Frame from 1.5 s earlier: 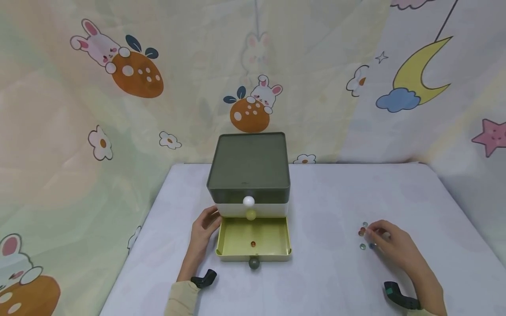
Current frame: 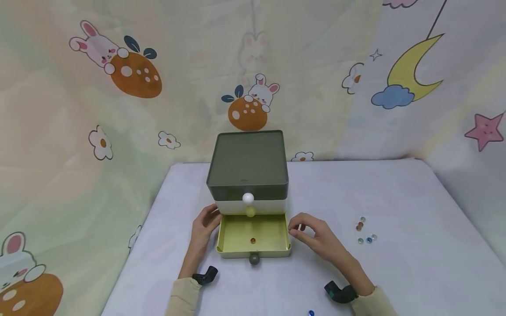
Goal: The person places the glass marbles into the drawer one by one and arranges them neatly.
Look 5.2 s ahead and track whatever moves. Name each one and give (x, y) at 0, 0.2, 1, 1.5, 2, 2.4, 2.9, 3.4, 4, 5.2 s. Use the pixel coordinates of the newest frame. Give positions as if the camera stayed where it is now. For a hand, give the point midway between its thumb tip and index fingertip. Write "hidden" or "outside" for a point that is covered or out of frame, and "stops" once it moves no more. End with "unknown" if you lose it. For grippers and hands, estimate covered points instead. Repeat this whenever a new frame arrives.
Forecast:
clear yellowish glass marble: (290, 230) (279, 231) (261, 236) hidden hidden hidden hidden (250, 241) stops
right hand: (292, 233) (281, 235) (263, 242) (263, 244) (264, 248) (265, 248) (263, 247) (266, 242) (287, 233) (359, 220)

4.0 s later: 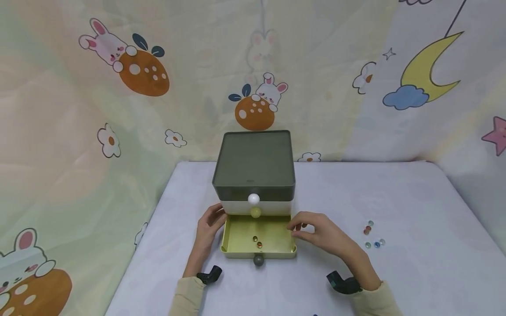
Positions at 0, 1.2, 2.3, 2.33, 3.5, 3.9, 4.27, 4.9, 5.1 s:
clear glass marble: (382, 242) hidden hidden hidden (383, 241) (386, 232) (379, 228) (337, 225) (321, 226)
right hand: (292, 235) (367, 224) (376, 236) (377, 236) (387, 244) (388, 233) (380, 230) (338, 226) (322, 228)

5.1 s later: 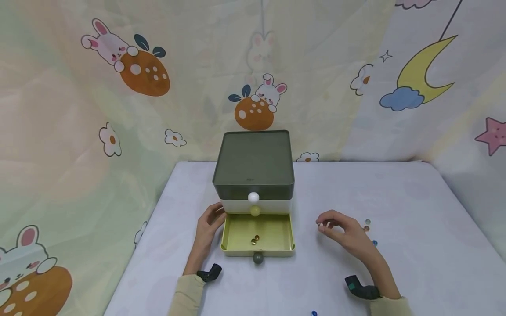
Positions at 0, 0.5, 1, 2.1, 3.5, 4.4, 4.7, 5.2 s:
clear glass marble: (319, 224) (288, 224) (265, 229) (264, 239) hidden hidden hidden (265, 244)
right hand: (320, 227) (288, 228) (265, 232) (267, 245) stops

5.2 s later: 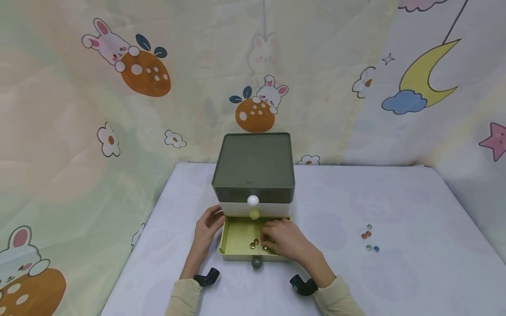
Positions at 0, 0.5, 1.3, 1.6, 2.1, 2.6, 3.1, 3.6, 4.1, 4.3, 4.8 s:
red glass marble: (368, 233) (368, 233) (368, 233) (368, 233) (368, 233) (368, 233) (368, 233) (368, 233) (369, 231) (368, 231) (370, 223)
right hand: (265, 246) (263, 246) (264, 244) (277, 236) (325, 224) (365, 219) (368, 230) (373, 234) (371, 234) (370, 233) (372, 223)

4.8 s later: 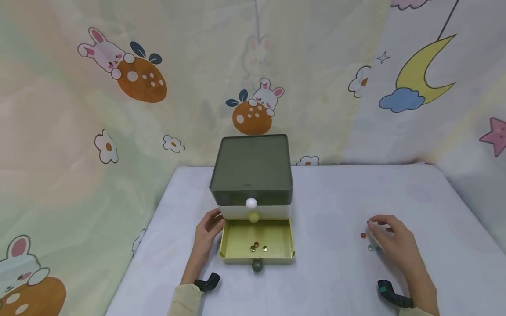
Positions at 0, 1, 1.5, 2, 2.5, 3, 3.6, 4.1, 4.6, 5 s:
red glass marble: (369, 223) (293, 233) (265, 239) (263, 242) (265, 241) (265, 244) (257, 252) stops
right hand: (371, 223) (294, 236) (267, 244) (264, 244) (267, 244) (266, 244) (275, 235) (325, 224) (366, 228) (366, 234)

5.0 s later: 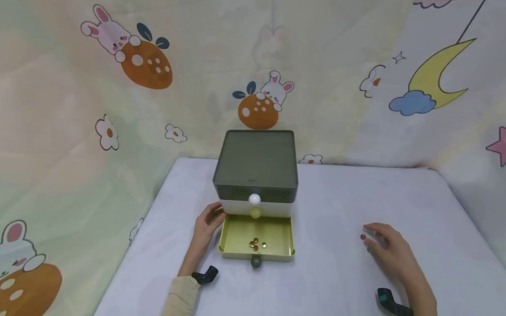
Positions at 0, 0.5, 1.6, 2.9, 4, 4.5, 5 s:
clear greenish glass marble: hidden (374, 232) (367, 227) (291, 234) (264, 237) (264, 237) (260, 243)
right hand: (368, 236) (377, 236) (371, 227) (294, 236) (265, 241) (266, 242) (271, 237)

